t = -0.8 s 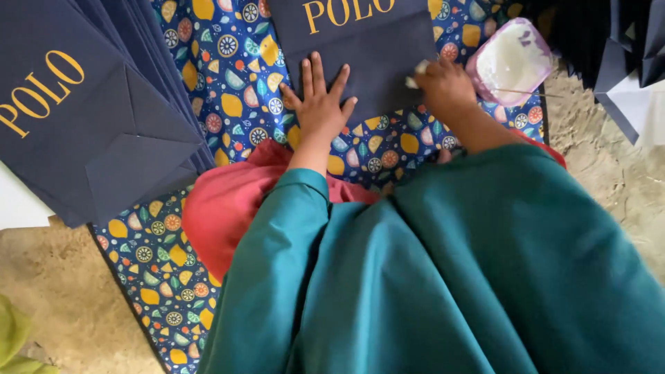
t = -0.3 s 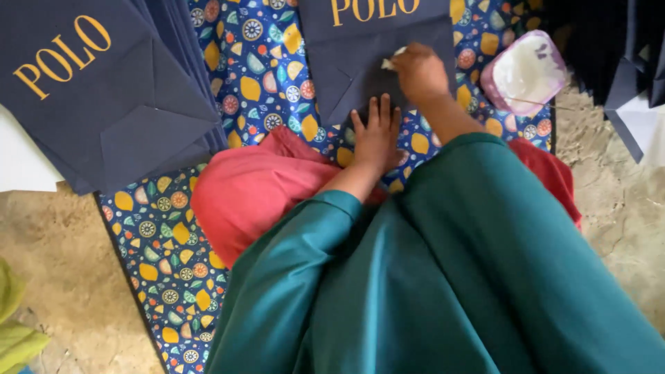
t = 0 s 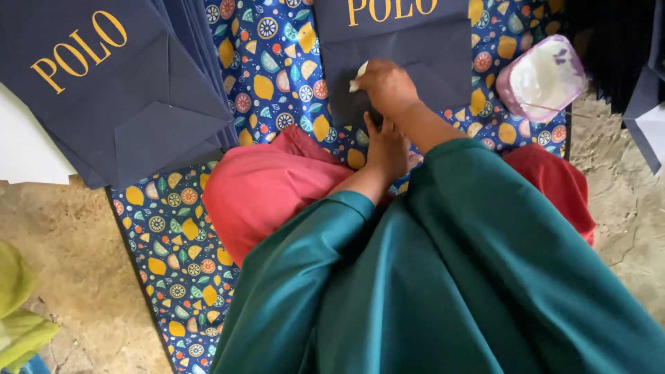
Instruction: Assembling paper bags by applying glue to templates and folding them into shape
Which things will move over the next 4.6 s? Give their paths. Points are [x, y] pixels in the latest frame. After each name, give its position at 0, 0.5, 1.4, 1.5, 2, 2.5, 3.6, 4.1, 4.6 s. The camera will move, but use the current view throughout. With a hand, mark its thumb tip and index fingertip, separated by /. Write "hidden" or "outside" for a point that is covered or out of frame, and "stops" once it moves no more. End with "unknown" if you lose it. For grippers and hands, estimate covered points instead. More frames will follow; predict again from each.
navy POLO paper bag: [395, 50] [397, 48] [396, 48] [395, 46] [394, 36] [395, 38] [390, 33] [388, 38] [394, 40]
small white cloth wad: [357, 77] [370, 86] [350, 100] [374, 72] [398, 9] [393, 75] [433, 61] [460, 75] [461, 156]
left hand: [423, 154]/[413, 117] [424, 155]/[411, 118] [418, 159]/[411, 125] [419, 158]/[410, 118] [409, 130]/[412, 107] [423, 153]/[412, 106] [396, 112]/[388, 70] [394, 102]/[387, 68] [381, 100]/[385, 62]
right hand: [368, 88]/[354, 82] [380, 90]/[370, 86] [361, 91]/[368, 98] [383, 69]/[389, 75] [407, 15]/[402, 19] [395, 74]/[406, 74] [444, 75]/[438, 69] [467, 88]/[463, 78] [458, 141]/[464, 133]

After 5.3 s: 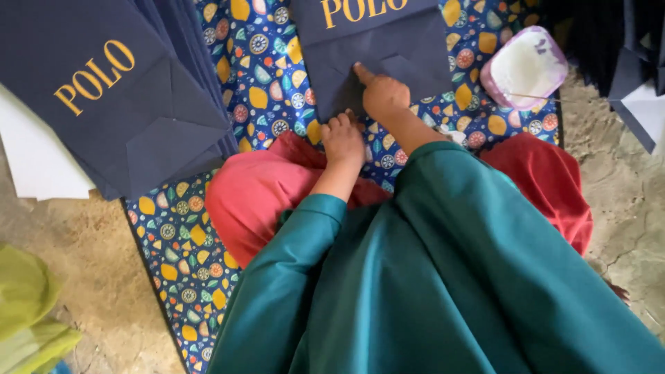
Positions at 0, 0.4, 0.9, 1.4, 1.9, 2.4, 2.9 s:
navy POLO paper bag: [372, 47] [372, 38] [371, 30] [363, 31] [356, 27] [318, 22] [118, 117]
left hand: [360, 123]/[348, 107] [360, 123]/[351, 114] [354, 117]/[348, 108] [359, 125]/[352, 107] [358, 117]/[343, 96] [260, 88]/[244, 68] [109, 187]/[77, 188]
right hand: [367, 89]/[351, 65] [346, 83]/[328, 59] [375, 55]/[362, 31] [441, 43]/[423, 19] [441, 34]/[447, 33] [396, 88]/[400, 69] [219, 98]/[206, 74]

